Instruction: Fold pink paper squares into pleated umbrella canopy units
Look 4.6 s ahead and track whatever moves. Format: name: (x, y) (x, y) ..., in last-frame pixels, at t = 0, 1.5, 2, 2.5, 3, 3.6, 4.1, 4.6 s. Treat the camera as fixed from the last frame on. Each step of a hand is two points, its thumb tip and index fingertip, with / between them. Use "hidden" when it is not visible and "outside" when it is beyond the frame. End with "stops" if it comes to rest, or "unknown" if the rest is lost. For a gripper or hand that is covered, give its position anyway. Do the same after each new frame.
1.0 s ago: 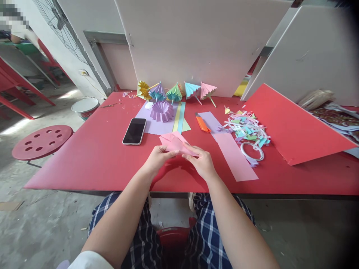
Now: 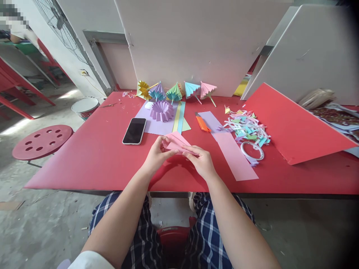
folded pink paper: (178, 143) (173, 143) (172, 142) (172, 142) (171, 141) (178, 152) (191, 145) (190, 148)
left hand: (178, 150)/(171, 144) (172, 143)/(168, 142) (170, 142)/(166, 141) (170, 142)/(165, 140) (168, 142)/(164, 139) (179, 151)/(169, 130) (185, 153)/(175, 138) (187, 158)/(182, 143)
right hand: (184, 153)/(181, 146) (185, 150)/(188, 150) (188, 148)/(189, 149) (189, 148)/(190, 149) (189, 148)/(190, 149) (182, 154)/(185, 141) (190, 147)/(205, 134) unknown

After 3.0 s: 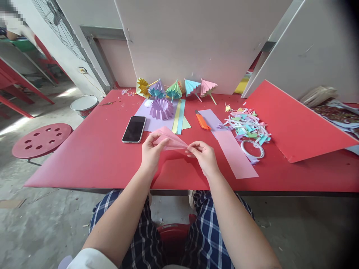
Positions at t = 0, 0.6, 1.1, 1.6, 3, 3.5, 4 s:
folded pink paper: (171, 139) (178, 150) (191, 143) stops
left hand: (168, 140)/(164, 137) (179, 149)/(169, 128) (185, 151)/(175, 136) (187, 156)/(182, 141) (188, 156)/(180, 139) (188, 159)/(184, 142) (188, 153)/(188, 151)
right hand: (189, 147)/(190, 147) (182, 153)/(185, 139) (190, 145)/(205, 132) unknown

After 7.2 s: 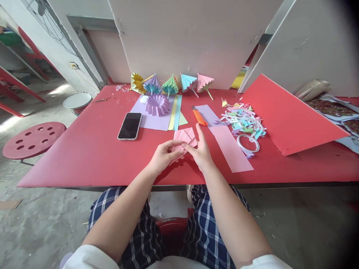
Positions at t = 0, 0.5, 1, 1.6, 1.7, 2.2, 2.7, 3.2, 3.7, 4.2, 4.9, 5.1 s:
folded pink paper: (185, 139) (185, 140) (185, 142) (185, 143) (185, 143) (192, 141) (197, 138) (191, 141) (186, 140) stops
left hand: (186, 150)/(185, 144) (186, 151)/(186, 143) (187, 152)/(187, 144) (186, 151)/(185, 147) (186, 150)/(185, 147) (187, 152)/(186, 143) (184, 150)/(183, 140) (184, 150)/(183, 135) (180, 146)/(183, 144) (182, 146)/(185, 143) (185, 152)/(187, 142) (186, 155)/(189, 141)
right hand: (183, 144)/(198, 123) (186, 142)/(198, 124) (192, 136)/(198, 125) (184, 142)/(194, 124) (182, 144)/(194, 124) (191, 138)/(205, 123) (199, 134)/(215, 122) (191, 138)/(205, 122) (186, 142)/(201, 122) (198, 135)/(202, 122) (189, 139)/(193, 125) (190, 139)/(195, 125)

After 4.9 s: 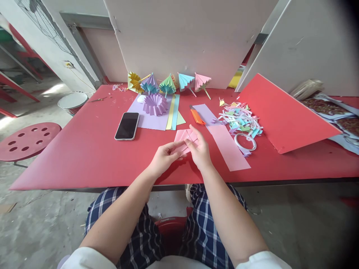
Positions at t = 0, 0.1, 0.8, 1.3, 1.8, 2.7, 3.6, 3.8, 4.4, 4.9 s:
folded pink paper: (185, 140) (184, 140) (185, 139) (188, 145) (190, 148) (181, 139) (185, 138) (184, 138) (188, 138) (189, 138)
left hand: (183, 152)/(185, 141) (184, 154)/(186, 141) (182, 160)/(185, 140) (182, 165)/(191, 145) (187, 163)/(189, 152) (180, 149)/(177, 140) (179, 146)/(179, 147) (179, 147)/(177, 148) (176, 146)/(176, 146) (177, 144)/(173, 140)
right hand: (187, 139)/(191, 124) (188, 138)/(192, 125) (188, 140)/(201, 120) (194, 135)/(203, 120) (194, 136)/(202, 121) (185, 143)/(184, 130) (185, 142)/(196, 122) (185, 142)/(187, 126) (190, 138)/(191, 137) (193, 136)/(206, 121)

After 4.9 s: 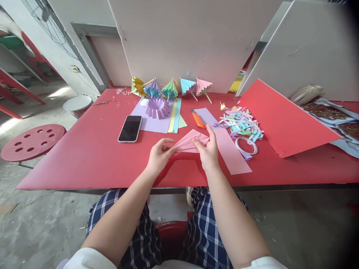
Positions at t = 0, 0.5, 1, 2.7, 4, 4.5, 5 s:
folded pink paper: (191, 141) (193, 141) (193, 140) (188, 147) (184, 155) stops
left hand: (178, 146)/(175, 143) (173, 148)/(176, 141) (170, 150)/(175, 139) unknown
right hand: (195, 139)/(207, 124) (198, 138)/(211, 124) (200, 137)/(213, 124) (190, 143)/(207, 124) (186, 155)/(182, 150) stops

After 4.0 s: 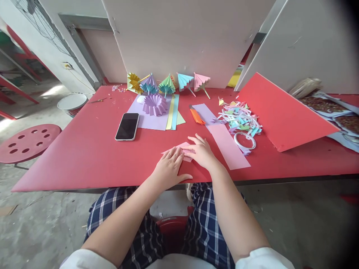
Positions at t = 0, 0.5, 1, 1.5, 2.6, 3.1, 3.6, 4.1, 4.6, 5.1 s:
folded pink paper: (183, 152) (183, 152) (183, 151) (183, 151) (182, 152) (184, 152) (183, 152) (189, 165) (180, 131) (175, 137)
left hand: (192, 177)/(183, 153) (193, 178)/(184, 153) (195, 177)/(184, 152) (197, 177)/(186, 151) (174, 173)/(167, 153) (186, 179)/(181, 154) (175, 171)/(168, 152) (185, 184)/(183, 163) (177, 143)/(175, 141) (170, 147)/(167, 139)
right hand: (185, 152)/(181, 147) (185, 151)/(182, 148) (185, 151)/(183, 147) (187, 151)/(185, 146) (188, 155)/(185, 147) (187, 153)/(185, 147) (187, 157)/(185, 148) (187, 151)/(183, 149) (201, 133)/(194, 132) (185, 145)/(183, 131)

